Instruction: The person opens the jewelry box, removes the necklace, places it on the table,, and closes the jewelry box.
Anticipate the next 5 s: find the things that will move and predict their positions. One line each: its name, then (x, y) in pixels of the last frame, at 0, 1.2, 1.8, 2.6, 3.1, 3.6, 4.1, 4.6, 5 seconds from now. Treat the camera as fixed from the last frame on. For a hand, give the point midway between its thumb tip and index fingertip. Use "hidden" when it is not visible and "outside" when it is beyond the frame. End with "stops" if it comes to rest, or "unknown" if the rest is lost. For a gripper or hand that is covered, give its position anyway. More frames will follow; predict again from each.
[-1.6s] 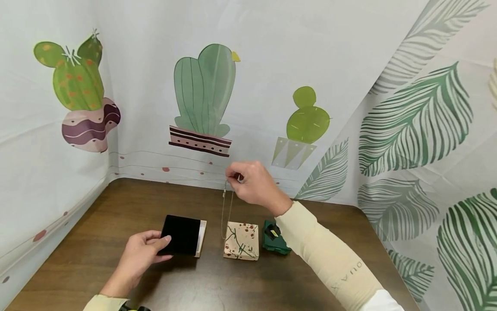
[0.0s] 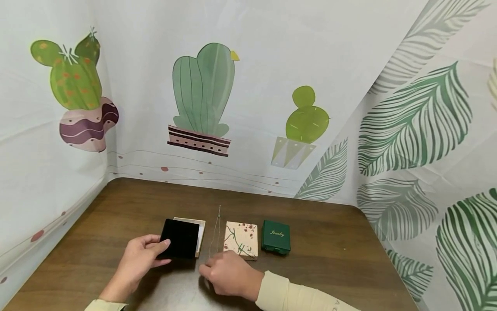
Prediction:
silver pendant necklace: (215, 242) (217, 249) (219, 275) stops
black velvet insert pad: (179, 238) (182, 238) (187, 239) (197, 245) (200, 245) (204, 245) (205, 244) (205, 241) (206, 238)
beige cardboard jewelry box base: (200, 237) (200, 237) (200, 237) (200, 237) (200, 237) (200, 237) (200, 237) (185, 238) (186, 237)
left hand: (169, 242) (172, 241) (177, 243) (188, 247) (194, 248) (188, 242) (176, 230) (181, 233) (184, 233)
right hand: (211, 275) (210, 293) (210, 273) (208, 250) (208, 250) (211, 249) (214, 247) (213, 245) (212, 243)

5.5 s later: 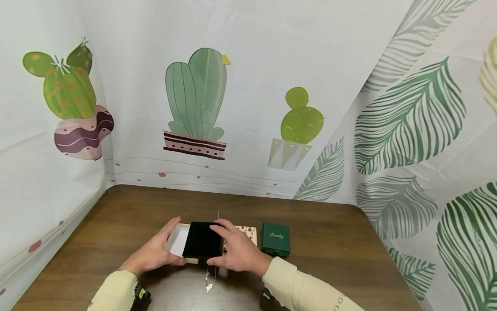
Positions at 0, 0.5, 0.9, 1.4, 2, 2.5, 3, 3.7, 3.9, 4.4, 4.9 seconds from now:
black velvet insert pad: (203, 240) (204, 238) (202, 237) (194, 239) (190, 240) (188, 240) stops
beige cardboard jewelry box base: (179, 242) (178, 243) (179, 244) (185, 247) (185, 246) (187, 244) stops
right hand: (209, 244) (209, 242) (206, 242) (199, 243) (194, 244) (192, 244) (191, 245) (191, 248) (190, 247) (189, 247) (189, 244)

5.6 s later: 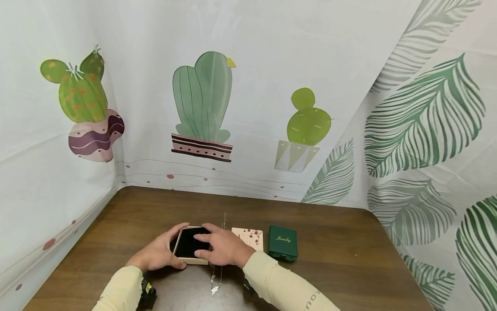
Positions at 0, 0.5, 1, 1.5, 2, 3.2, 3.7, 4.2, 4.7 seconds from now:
floral patterned box lid: (249, 238) (249, 238) (249, 238) (249, 238) (249, 238) (249, 238) (249, 238) (249, 238) (243, 247)
right hand: (196, 245) (197, 247) (198, 248) (199, 247) (199, 249) (203, 249) (203, 244) (214, 237) (232, 242)

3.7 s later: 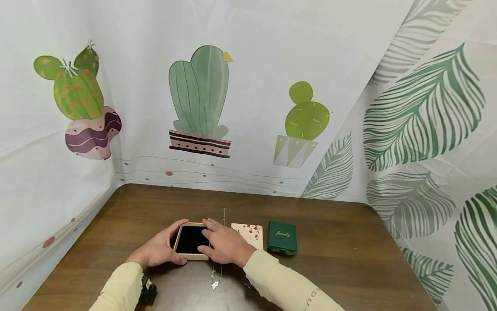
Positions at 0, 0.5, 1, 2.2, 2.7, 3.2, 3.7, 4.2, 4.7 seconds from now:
floral patterned box lid: (248, 236) (248, 236) (242, 243) (244, 241) (244, 239) (242, 238) (240, 237) (232, 236) (223, 233)
right hand: (203, 241) (213, 233) (231, 238) (248, 247) (250, 243) (247, 241) (244, 240) (236, 238) (229, 236)

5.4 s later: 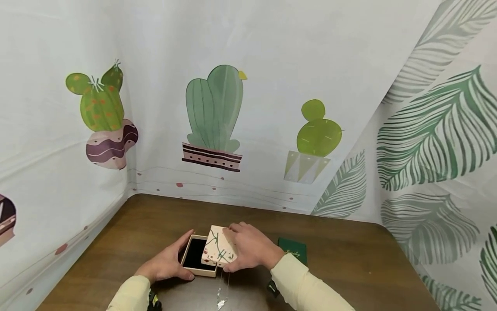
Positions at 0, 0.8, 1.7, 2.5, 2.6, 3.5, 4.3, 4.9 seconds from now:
beige cardboard jewelry box base: (197, 259) (195, 268) (196, 272) (196, 273) hidden hidden hidden hidden
floral patterned box lid: (220, 246) (205, 249) (197, 250) (197, 250) (196, 251) (196, 253) (198, 255) (204, 254)
right hand: (225, 249) (212, 253) (204, 252) (202, 254) (203, 255) (204, 257) (204, 259) (213, 257)

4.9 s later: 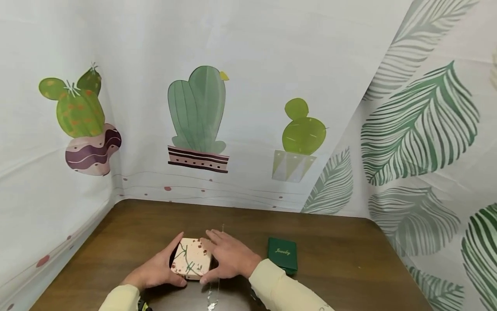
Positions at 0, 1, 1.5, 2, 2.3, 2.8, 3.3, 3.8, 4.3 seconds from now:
left hand: (185, 258) (217, 238) unknown
right hand: (201, 260) (233, 250) (246, 248) (263, 247) (272, 249) (279, 255) stops

